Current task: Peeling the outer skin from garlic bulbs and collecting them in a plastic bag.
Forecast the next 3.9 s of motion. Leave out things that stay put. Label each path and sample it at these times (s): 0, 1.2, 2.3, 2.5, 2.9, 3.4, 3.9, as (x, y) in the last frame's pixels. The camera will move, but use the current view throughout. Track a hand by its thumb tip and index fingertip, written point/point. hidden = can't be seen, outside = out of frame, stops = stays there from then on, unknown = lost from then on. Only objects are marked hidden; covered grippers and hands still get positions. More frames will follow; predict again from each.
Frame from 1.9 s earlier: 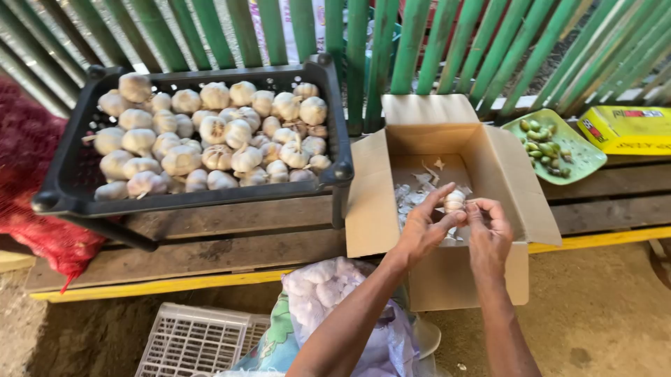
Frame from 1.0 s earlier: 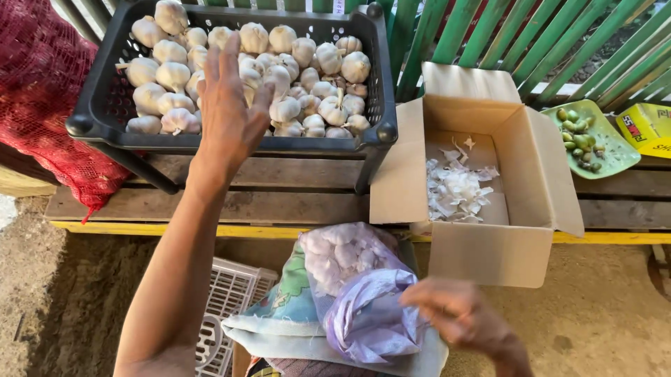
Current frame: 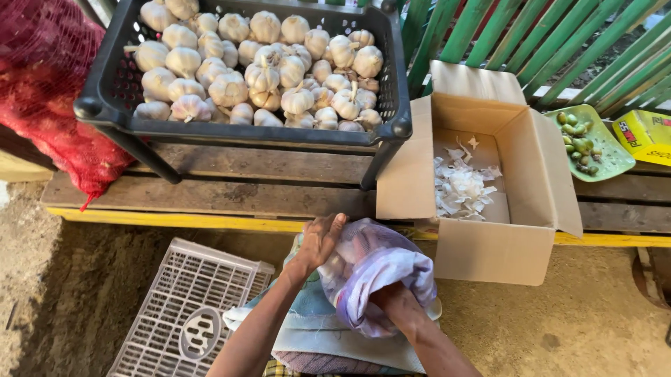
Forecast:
white garlic bulb: hidden (479, 207) (478, 203) (482, 210) (507, 211) (486, 205) (496, 205)
lavender plastic bag of garlic: (374, 275) (373, 293) stops
left hand: (342, 218)/(341, 226) (476, 203)/(479, 188) (479, 207)/(480, 187) (482, 217)/(483, 197) (477, 210)/(477, 208) (484, 209)/(483, 199) (467, 196)/(464, 202)
right hand: (350, 351)/(345, 331) (473, 217)/(494, 196) (487, 208)/(492, 200) (489, 204)/(493, 203) (504, 209)/(520, 189) (476, 212)/(495, 191) (476, 212)/(501, 195)

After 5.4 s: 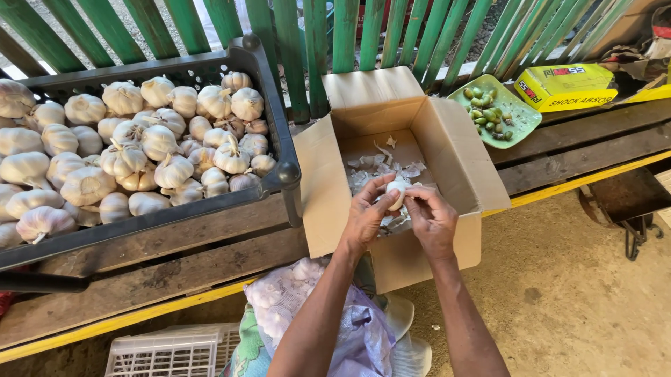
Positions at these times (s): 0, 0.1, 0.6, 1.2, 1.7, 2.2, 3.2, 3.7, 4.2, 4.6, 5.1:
left hand: (395, 191)/(395, 177) (393, 193)/(391, 176) (399, 197)/(391, 176) (401, 194)/(390, 171) (399, 203)/(392, 184) (380, 180)/(391, 172) (390, 191)/(392, 183) (385, 189)/(386, 178) (377, 182)/(381, 180) (392, 191)/(391, 178) (385, 188)/(387, 179)
right hand: (405, 197)/(409, 191) (404, 198)/(407, 189) (402, 197)/(402, 190) (407, 195)/(407, 192) (405, 193)/(404, 194) (406, 193)/(407, 191) (403, 192)/(405, 191) (419, 181)/(413, 183) (386, 199)/(391, 185) (399, 188)/(403, 189) (408, 186)/(408, 173)

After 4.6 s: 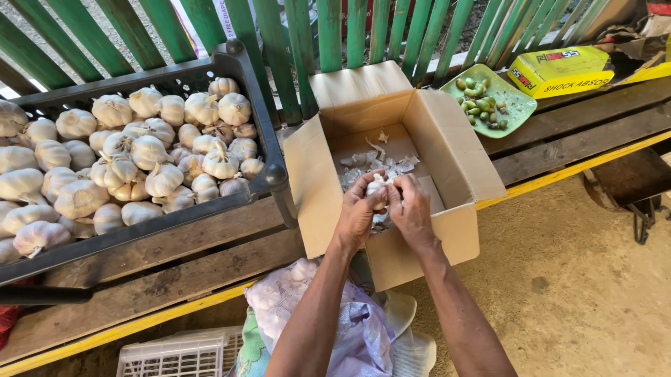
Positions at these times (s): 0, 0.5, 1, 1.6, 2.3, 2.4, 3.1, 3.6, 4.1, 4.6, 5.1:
white garlic bulb: (377, 190) (376, 195) (372, 187) (376, 188) (376, 189) (384, 189) (390, 183) (390, 179) (385, 182) (390, 181) (390, 180)
left hand: (383, 188)/(381, 175) (375, 185)/(378, 176) (362, 179)/(364, 169) (373, 184)/(371, 177) (371, 184)/(369, 172) (377, 184)/(376, 174) (378, 187)/(377, 176) (380, 189)/(379, 188) (387, 189)/(378, 174) (377, 186)/(381, 185) (382, 186)/(378, 184)
right hand: (389, 185)/(393, 185) (398, 182)/(398, 169) (367, 198)/(383, 174) (382, 186)/(385, 182) (370, 201)/(380, 171) (371, 196)/(386, 172) (386, 193)/(396, 170) (389, 192)/(396, 166) (385, 194)/(388, 168) stops

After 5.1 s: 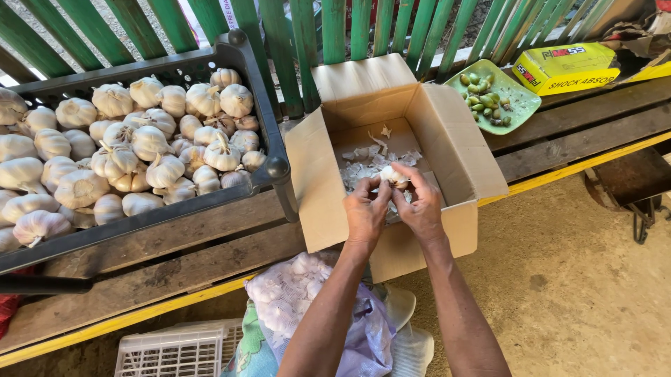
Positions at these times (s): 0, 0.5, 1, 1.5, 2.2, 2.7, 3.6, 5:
left hand: (386, 182)/(382, 180) (389, 181)/(383, 175) (370, 180)/(369, 182) (381, 183)/(372, 177) (378, 178)/(378, 176) (376, 175)/(375, 168) (370, 181)/(368, 182) (372, 179)/(372, 184)
right hand: (392, 189)/(394, 165) (390, 187)/(396, 164) (385, 191)/(394, 169) (395, 184)/(405, 163) (400, 174)/(401, 177) (382, 191)/(388, 160) (381, 188)/(389, 166) (390, 193)/(393, 167)

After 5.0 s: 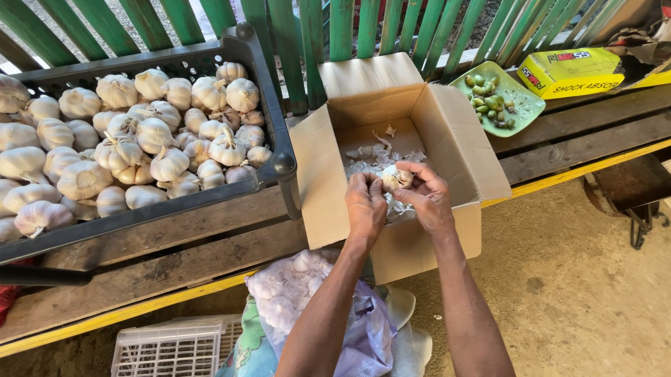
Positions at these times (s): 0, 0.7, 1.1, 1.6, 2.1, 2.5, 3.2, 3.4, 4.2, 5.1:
left hand: (377, 179)/(376, 184) (386, 180)/(387, 177) (377, 175)/(379, 178) (382, 179)/(385, 176) (383, 178)/(385, 169) (388, 180)/(386, 171) (384, 182)/(384, 185) (380, 175)/(383, 174) (386, 182)/(387, 176) (386, 178)/(383, 172)
right hand: (395, 193)/(398, 167) (405, 183)/(409, 160) (414, 197)/(408, 169) (406, 184)/(407, 161) (406, 184)/(406, 156) (402, 187)/(405, 159) (411, 183)/(408, 161) stops

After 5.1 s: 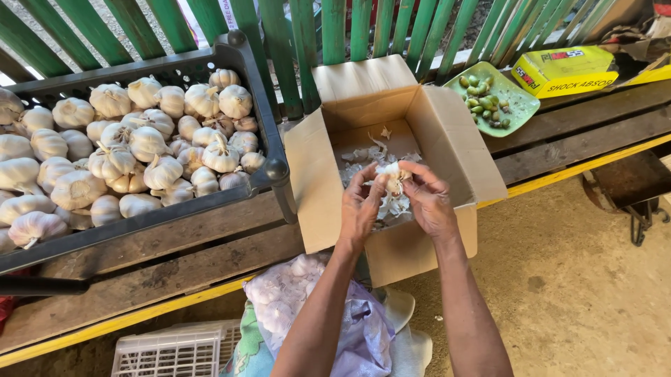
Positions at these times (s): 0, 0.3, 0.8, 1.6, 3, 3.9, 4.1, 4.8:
right hand: (406, 184)/(404, 166) (405, 184)/(404, 166) (403, 185)/(404, 162) (405, 181)/(405, 160) (404, 167)/(399, 172) (415, 163)/(406, 172) (413, 164)/(406, 171) (395, 181)/(405, 166)

